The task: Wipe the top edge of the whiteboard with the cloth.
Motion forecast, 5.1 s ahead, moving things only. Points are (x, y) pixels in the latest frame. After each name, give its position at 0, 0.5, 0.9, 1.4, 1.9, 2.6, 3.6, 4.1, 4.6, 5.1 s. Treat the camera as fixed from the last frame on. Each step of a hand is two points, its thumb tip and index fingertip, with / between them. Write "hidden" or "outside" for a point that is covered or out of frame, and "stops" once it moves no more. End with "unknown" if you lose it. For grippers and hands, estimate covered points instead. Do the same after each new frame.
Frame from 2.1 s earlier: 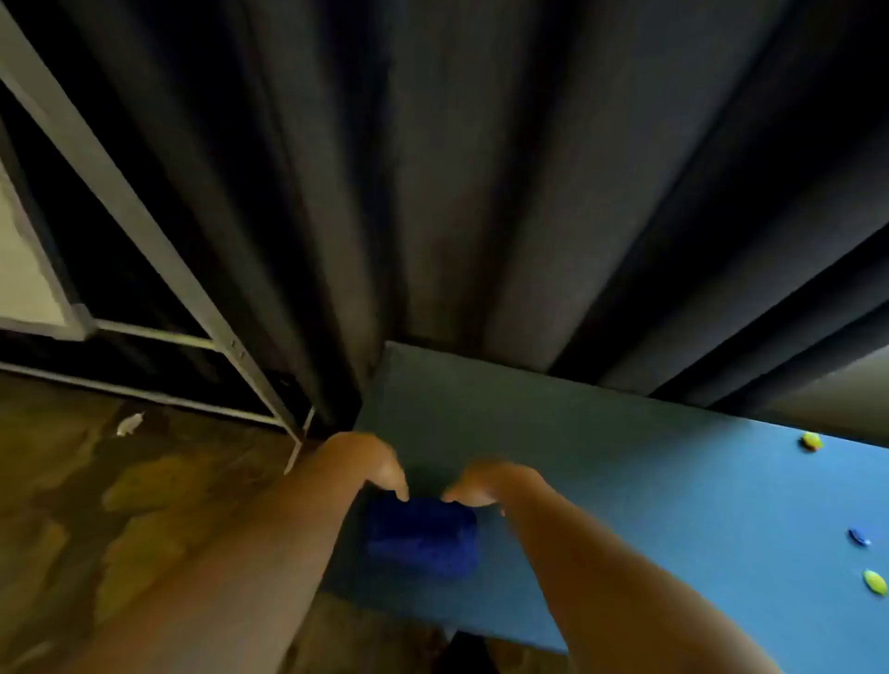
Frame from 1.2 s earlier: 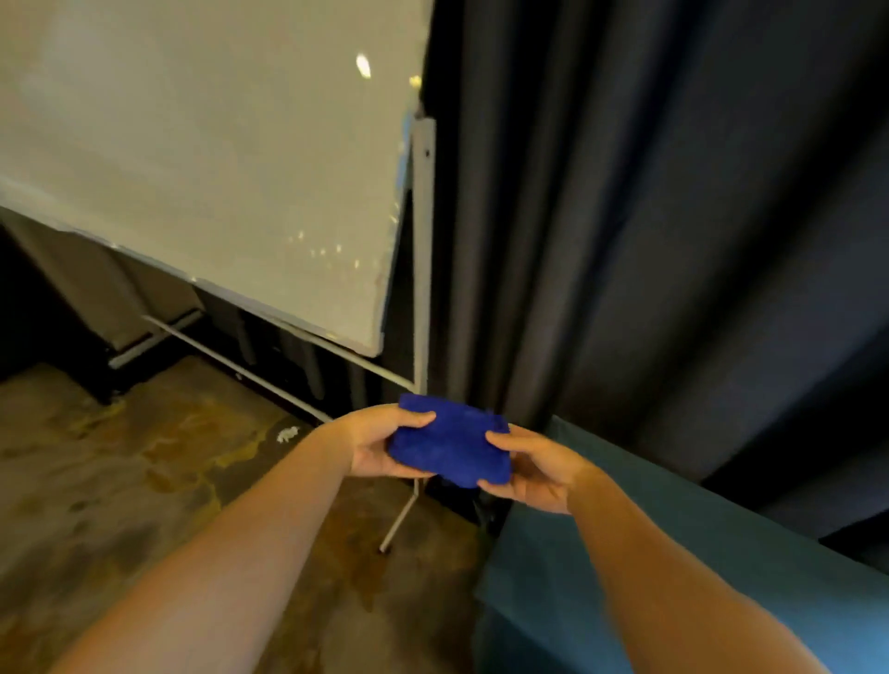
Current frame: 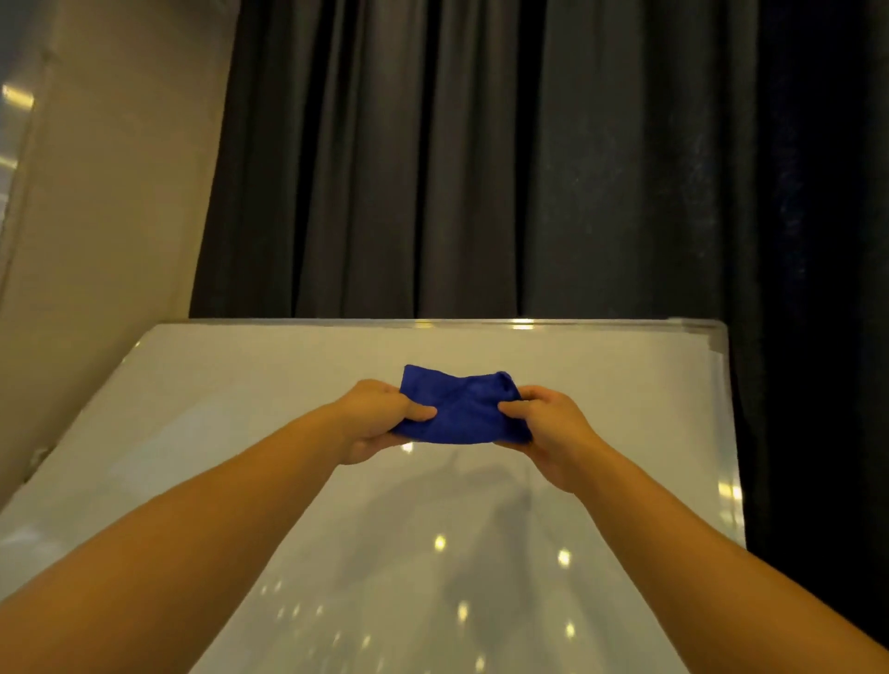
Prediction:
blue cloth: (461, 407) (441, 303) (421, 300) (422, 305) (432, 306) (451, 314) (459, 318) (489, 318) (509, 317) (535, 319)
left hand: (436, 413)/(428, 404) (430, 307)/(427, 307) (422, 299)/(418, 312) (418, 333)/(415, 306) (415, 339)/(410, 303) (419, 342)/(405, 304) (428, 352)/(409, 309) (441, 356)/(425, 309) (434, 357)/(425, 310) (450, 363)/(439, 313)
right hand: (502, 407)/(498, 397) (470, 298)/(469, 285) (420, 312)/(432, 281) (403, 338)/(417, 302) (404, 320)/(424, 289) (427, 331)/(452, 293) (433, 342)/(459, 312) (473, 320)/(498, 319) (490, 342)/(517, 305) (513, 344)/(545, 307)

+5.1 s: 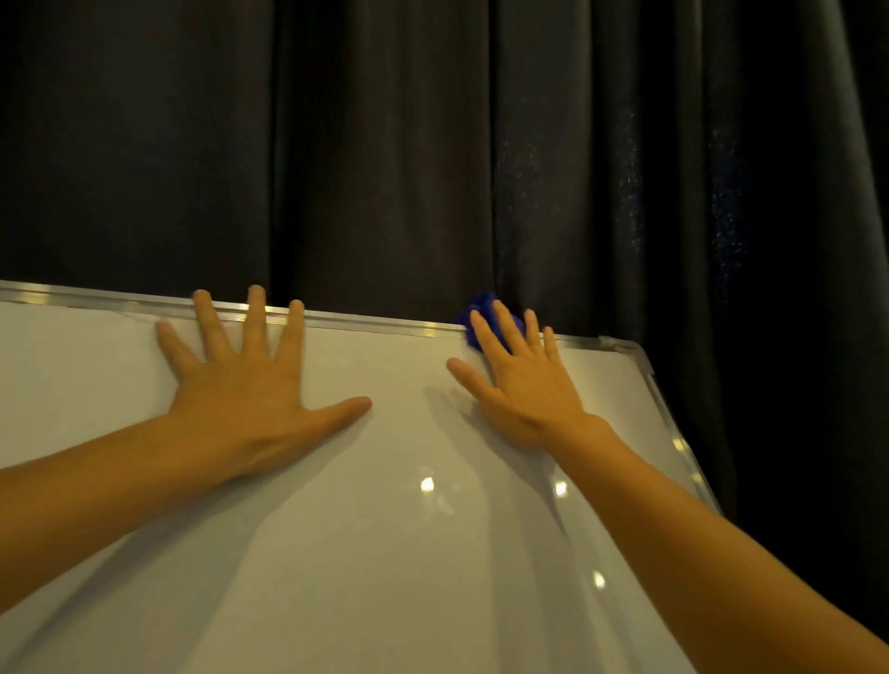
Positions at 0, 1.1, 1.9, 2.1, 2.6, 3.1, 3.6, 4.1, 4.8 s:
blue cloth: (490, 322) (615, 317) (664, 418) (684, 425) (701, 492) outside outside outside outside
left hand: (359, 398)/(295, 294) (590, 456)/(509, 350) (664, 544)/(614, 410) (663, 556)/(616, 420) (679, 551)/(597, 414) (724, 651)/(674, 490) outside/(712, 531) outside/(720, 543) outside/(775, 631)
right hand: (455, 360)/(477, 306) (617, 341)/(623, 314) (672, 415)/(671, 362) (689, 413)/(695, 386) (671, 496)/(707, 443) outside outside/(778, 670) outside outside

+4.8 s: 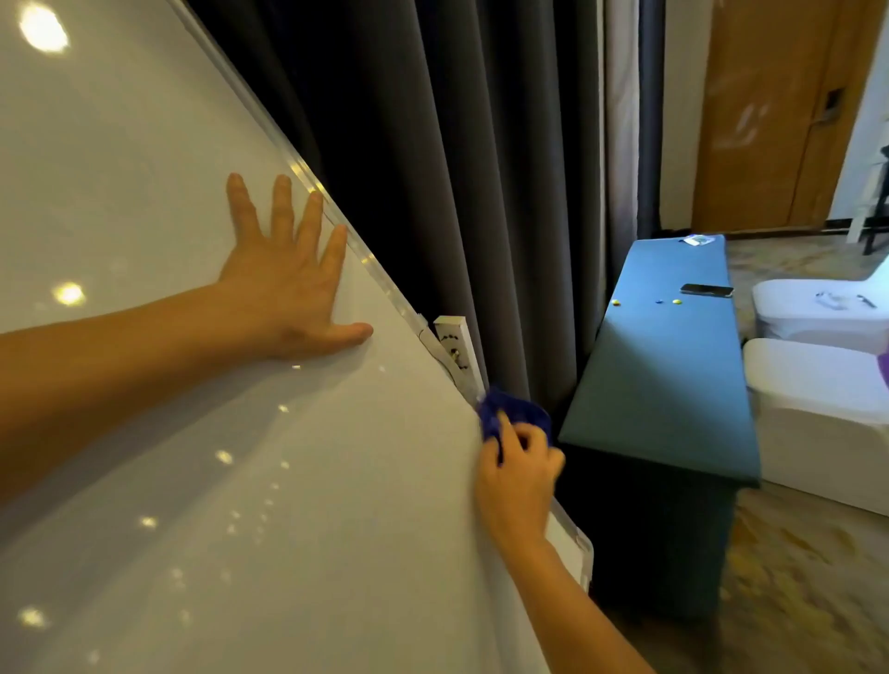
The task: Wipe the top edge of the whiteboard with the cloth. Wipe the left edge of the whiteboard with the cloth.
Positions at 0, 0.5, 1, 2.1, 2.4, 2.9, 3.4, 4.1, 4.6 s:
blue cloth: (513, 420) (495, 401) (529, 448) (544, 528) (550, 521) (518, 624) (604, 623) outside (630, 617)
left hand: (376, 320)/(345, 210) (430, 367)/(386, 259) (452, 390)/(411, 282) (467, 523)/(451, 414) (484, 528)/(470, 423) (491, 527)/(482, 428) (519, 565)/(517, 473) outside outside
right hand: (493, 437)/(505, 414) (464, 431)/(473, 393) (475, 480)/(506, 433) (502, 528)/(532, 507) (504, 546)/(538, 509) (516, 578)/(490, 586) (624, 562)/(578, 573) (596, 627)/(575, 671) (628, 619)/(606, 614)

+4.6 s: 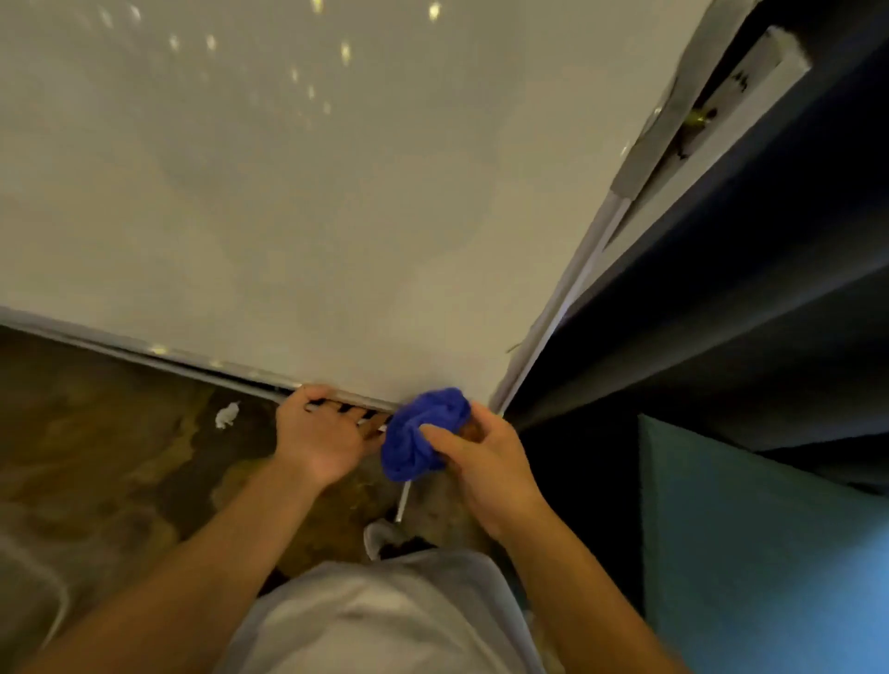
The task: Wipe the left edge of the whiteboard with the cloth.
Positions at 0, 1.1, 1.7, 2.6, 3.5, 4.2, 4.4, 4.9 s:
blue cloth: (424, 432) (250, 385) (335, 394) (313, 384) (116, 356) outside outside outside
left hand: (340, 389)/(367, 383) (387, 402)/(412, 387) (428, 348)/(408, 398) (406, 343)/(402, 396) (230, 312)/(278, 347) outside outside outside
right hand: (420, 428)/(422, 407) (304, 406)/(227, 406) (375, 377)/(368, 399) (373, 398)/(327, 398) (154, 349)/(113, 354) outside outside outside

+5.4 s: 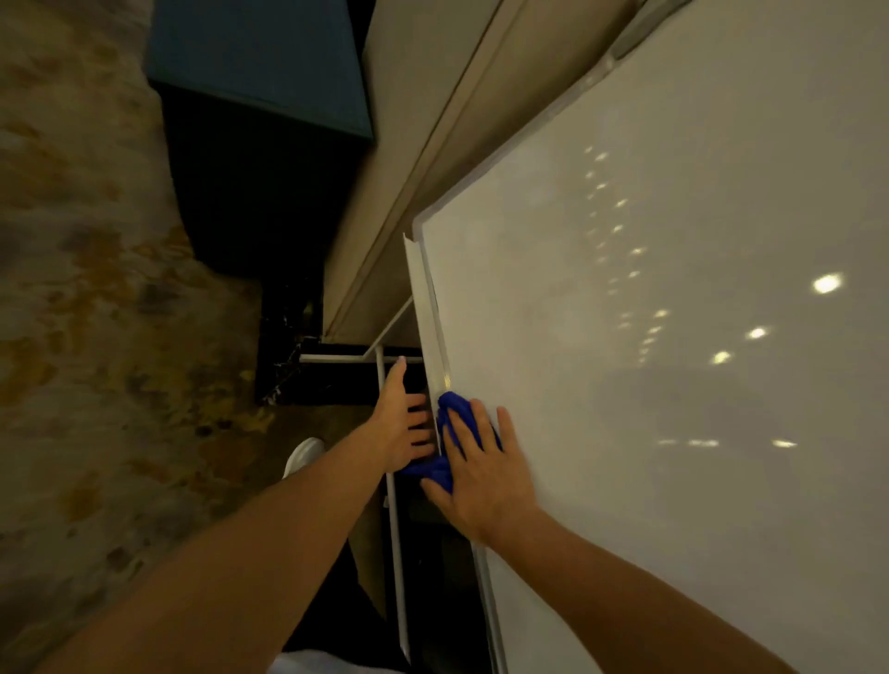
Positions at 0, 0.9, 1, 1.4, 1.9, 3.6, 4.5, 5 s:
blue cloth: (453, 439) (443, 268) (431, 244) (439, 218) (494, 170) (561, 122) outside outside
left hand: (409, 360)/(434, 402) (422, 188)/(445, 243) (420, 186)/(447, 226) (449, 207)/(465, 230) (470, 202)/(471, 221) (492, 174)/(478, 197) (719, 23)/outside outside
right hand: (420, 476)/(445, 412) (424, 307)/(434, 250) (421, 277)/(428, 220) (452, 206)/(456, 181) (484, 190)/(516, 134) (529, 143)/(558, 101) outside outside

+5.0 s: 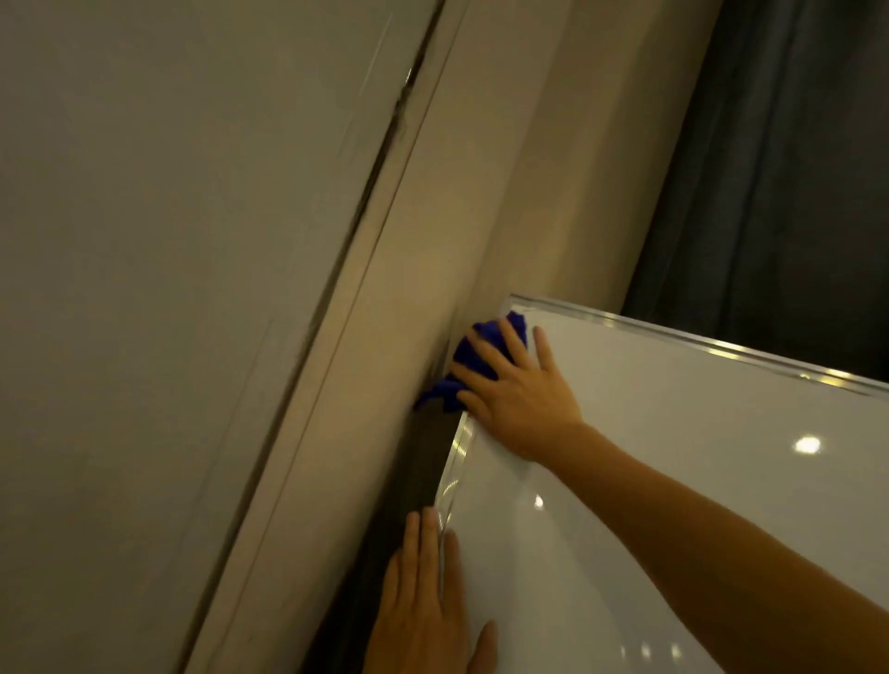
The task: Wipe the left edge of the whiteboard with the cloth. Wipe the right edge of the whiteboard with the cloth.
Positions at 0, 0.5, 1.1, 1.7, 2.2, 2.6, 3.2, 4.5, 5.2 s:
blue cloth: (483, 360) (493, 348) (546, 331) (852, 400) (882, 402) outside outside outside outside
left hand: (516, 641)/(447, 535) (527, 501)/(472, 430) (567, 441)/(520, 384) (740, 420)/(704, 360) (858, 465)/(801, 401) outside/(844, 404) outside outside outside
right hand: (463, 390)/(453, 351) (465, 388)/(450, 363) (546, 352)/(541, 315) (849, 413)/(865, 380) (824, 386)/(840, 364) outside outside outside outside

